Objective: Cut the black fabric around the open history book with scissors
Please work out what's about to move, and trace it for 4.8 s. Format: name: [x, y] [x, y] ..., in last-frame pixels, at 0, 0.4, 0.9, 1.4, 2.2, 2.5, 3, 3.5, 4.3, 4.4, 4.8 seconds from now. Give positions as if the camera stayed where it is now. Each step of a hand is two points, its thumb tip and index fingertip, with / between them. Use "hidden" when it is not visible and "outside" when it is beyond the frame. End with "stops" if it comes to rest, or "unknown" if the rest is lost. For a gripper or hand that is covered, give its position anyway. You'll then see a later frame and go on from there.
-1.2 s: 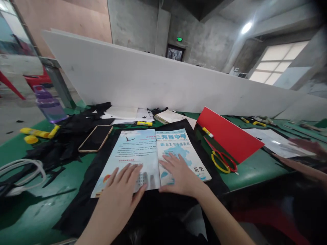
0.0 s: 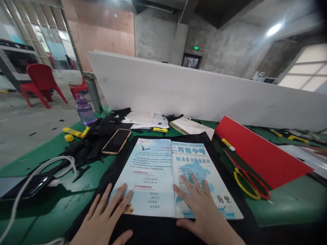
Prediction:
black fabric sheet: [171, 182] [171, 182] [171, 182] [171, 182] [171, 182] [171, 176] [171, 177] [171, 174] [169, 173] stops
left hand: [128, 226]/[133, 194] [126, 229]/[132, 196] [126, 230]/[131, 195] [178, 171]/[177, 155] [175, 158]/[176, 149] [175, 158]/[176, 149] [176, 159]/[175, 149] [177, 159]/[175, 148] [177, 163]/[174, 145] stops
right hand: [177, 224]/[174, 186] [180, 224]/[175, 187] [181, 211]/[177, 180] [182, 216]/[176, 182] [177, 137]/[175, 137] [181, 135]/[178, 134] [178, 133]/[178, 132] [164, 138]/[160, 136] [162, 142]/[160, 137] stops

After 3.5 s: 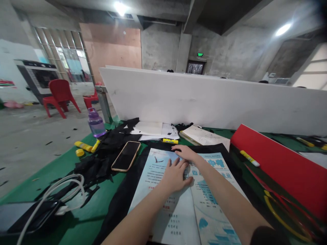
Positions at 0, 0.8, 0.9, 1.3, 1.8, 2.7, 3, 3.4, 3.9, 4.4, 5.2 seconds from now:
left hand: [194, 179]/[190, 165] [194, 185]/[188, 160] [194, 184]/[188, 160] [193, 182]/[188, 160] [192, 177]/[188, 160] [192, 176]/[188, 158] [193, 181]/[188, 161] [200, 200]/[192, 171] [200, 197]/[192, 170] [201, 196]/[189, 169] [194, 178]/[187, 160]
right hand: [176, 151]/[171, 149] [173, 156]/[171, 149] [173, 156]/[171, 149] [173, 155]/[171, 149] [176, 152]/[174, 147] [198, 155]/[196, 152] [198, 157]/[197, 154] [199, 159]/[197, 156] [198, 157]/[197, 153] [196, 157]/[194, 147] [203, 159]/[202, 154]

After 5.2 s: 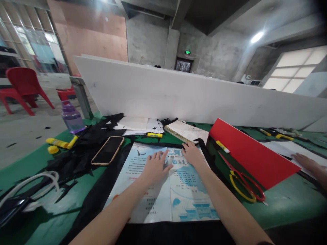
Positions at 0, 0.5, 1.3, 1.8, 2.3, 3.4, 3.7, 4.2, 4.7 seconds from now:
open blue and white history book: [170, 178] [170, 179] [169, 177] [169, 176] [169, 176] [168, 173] [168, 177] [169, 184] [169, 187]
left hand: [173, 165]/[168, 150] [156, 152]/[154, 146] [146, 150]/[142, 142] [150, 151]/[147, 144] [153, 151]/[148, 144] [148, 147]/[146, 138] [146, 149]/[148, 144] [153, 152]/[150, 146] [151, 151]/[151, 148]
right hand: [183, 149]/[183, 145] [198, 149]/[199, 147] [202, 143]/[207, 135] [175, 153]/[176, 145] [176, 146]/[176, 144] [181, 141]/[179, 141] [177, 146]/[176, 146] [176, 151]/[177, 149] [182, 149]/[183, 151]

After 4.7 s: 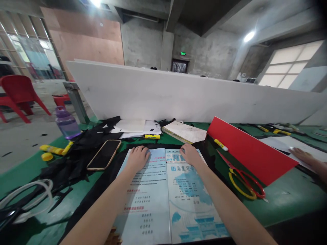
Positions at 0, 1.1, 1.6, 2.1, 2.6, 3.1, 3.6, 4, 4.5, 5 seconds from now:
open blue and white history book: [168, 188] [168, 186] [168, 181] [169, 181] [170, 181] [169, 180] [169, 178] stops
left hand: [149, 152]/[148, 150] [146, 151]/[146, 149] [146, 149]/[146, 147] [146, 150]/[148, 147] [149, 152]/[147, 146] [148, 151]/[147, 145] [147, 150]/[149, 143] [193, 233]/[192, 203] outside/[195, 218] outside/[197, 223]
right hand: [180, 149]/[181, 150] [179, 149]/[180, 149] [178, 146]/[178, 142] [179, 147]/[178, 145] [179, 147]/[178, 147] [189, 147]/[187, 148] [180, 144]/[178, 145] [179, 148]/[177, 147] [158, 160]/[160, 149] [158, 158]/[160, 149]

